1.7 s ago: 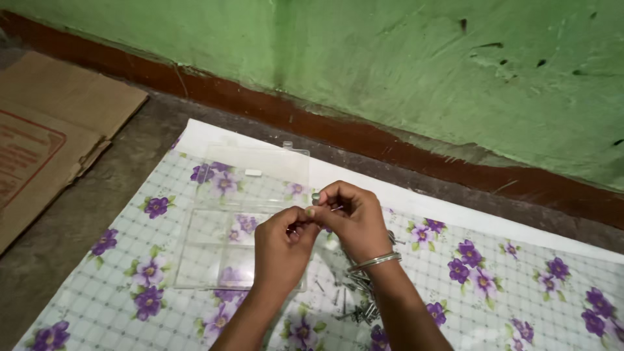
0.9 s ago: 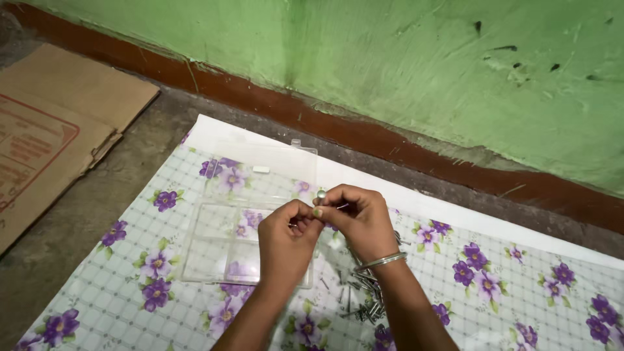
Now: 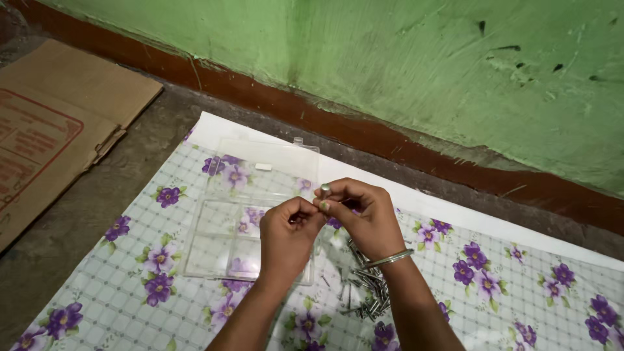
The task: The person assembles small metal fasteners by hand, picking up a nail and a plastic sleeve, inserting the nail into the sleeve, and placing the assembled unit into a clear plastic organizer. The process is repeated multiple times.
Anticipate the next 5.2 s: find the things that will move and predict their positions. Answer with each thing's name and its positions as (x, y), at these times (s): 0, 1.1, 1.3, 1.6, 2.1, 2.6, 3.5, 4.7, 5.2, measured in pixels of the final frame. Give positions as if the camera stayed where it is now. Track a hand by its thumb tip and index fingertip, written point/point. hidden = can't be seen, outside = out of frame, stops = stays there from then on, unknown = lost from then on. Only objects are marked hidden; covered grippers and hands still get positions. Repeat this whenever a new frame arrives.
left hand: (326, 211)/(322, 217) (330, 219)/(331, 218) (337, 225)/(335, 224) (322, 218)/(327, 218) (310, 211)/(317, 206) (302, 203)/(316, 204) (308, 208)/(322, 219) stops

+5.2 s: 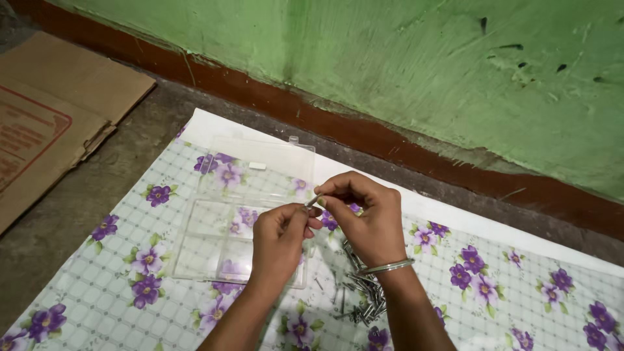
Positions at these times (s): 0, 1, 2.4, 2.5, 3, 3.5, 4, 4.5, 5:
left hand: (304, 209)/(317, 216) (311, 206)/(311, 202) (316, 209)/(318, 198) (316, 207)/(317, 196) (315, 209)/(315, 197) (316, 205)/(316, 196) (319, 207)/(320, 199) (308, 208)/(300, 192) (305, 204)/(316, 206)
right hand: (325, 197)/(323, 189) (319, 212)/(316, 207) (316, 212)/(317, 205) (315, 213)/(315, 206) (314, 212)/(321, 213) (313, 212)/(322, 213) (308, 218)/(317, 215) (311, 227)/(321, 220) (323, 200)/(324, 193)

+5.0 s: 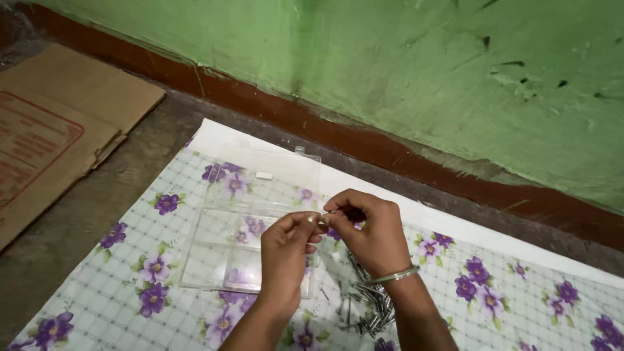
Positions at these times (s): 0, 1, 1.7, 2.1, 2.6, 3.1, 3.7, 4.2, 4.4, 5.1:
bunch of silver nails: (320, 220) (314, 219) (321, 219) (326, 223) (331, 224) (323, 221) (312, 230) (315, 231) (313, 230) (307, 230)
left hand: (313, 218)/(323, 220) (315, 221)/(312, 204) (325, 223)/(323, 227) (328, 226)/(325, 225) (330, 227)/(328, 224) (313, 219)/(327, 219) (305, 220)/(306, 223) (304, 233)/(309, 227) (305, 243)/(310, 231) (304, 259)/(303, 246)
right hand: (331, 214)/(331, 207) (321, 239)/(321, 231) (317, 236)/(325, 232) (319, 239)/(327, 234) (320, 236)/(329, 230) (319, 235)/(328, 232) (315, 224)/(317, 216) (315, 229)/(312, 218) (317, 230)/(317, 224) (314, 243)/(312, 227)

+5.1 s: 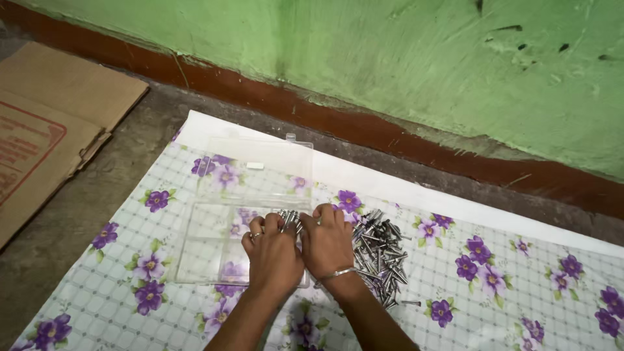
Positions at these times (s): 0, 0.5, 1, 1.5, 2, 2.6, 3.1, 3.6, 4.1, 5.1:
few small metal nails: hidden hidden (355, 232) (311, 208) (272, 232) (286, 209) (287, 209) (288, 210) (290, 209) (285, 207)
left hand: (294, 247)/(293, 234) (323, 252)/(326, 232) (344, 252)/(349, 240) (301, 206)/(307, 204) (267, 221)/(262, 226) (286, 206)/(296, 204) (280, 203)/(288, 191) (280, 201)/(283, 193) stops
right hand: (303, 231)/(301, 214) (353, 221)/(354, 217) (361, 233)/(365, 233) (321, 215)/(320, 211) (283, 231)/(286, 226) (290, 219)/(289, 215) (298, 214)/(288, 212) (284, 217)/(289, 208) (286, 215)/(290, 209) (292, 214)/(288, 211)

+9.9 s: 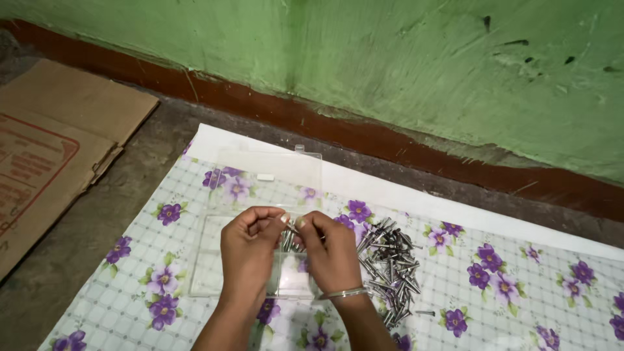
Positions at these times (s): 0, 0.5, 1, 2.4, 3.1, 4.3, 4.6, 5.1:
few small metal nails: (292, 227) (292, 228) (290, 228) (297, 231) (287, 229) (289, 228) (264, 223) (253, 237)
left hand: (283, 218)/(284, 216) (284, 219)/(285, 217) (282, 219)/(283, 218) (282, 214)/(283, 217) (280, 216)/(280, 214) (283, 219)/(286, 212) (260, 224)/(264, 212) (243, 255)/(248, 240)
right hand: (300, 222)/(295, 231) (298, 221)/(292, 232) (297, 225)/(294, 232) (287, 232)/(292, 225) (290, 227)/(284, 236) (290, 233)/(293, 227) (267, 231)/(271, 221) (257, 234)/(260, 226)

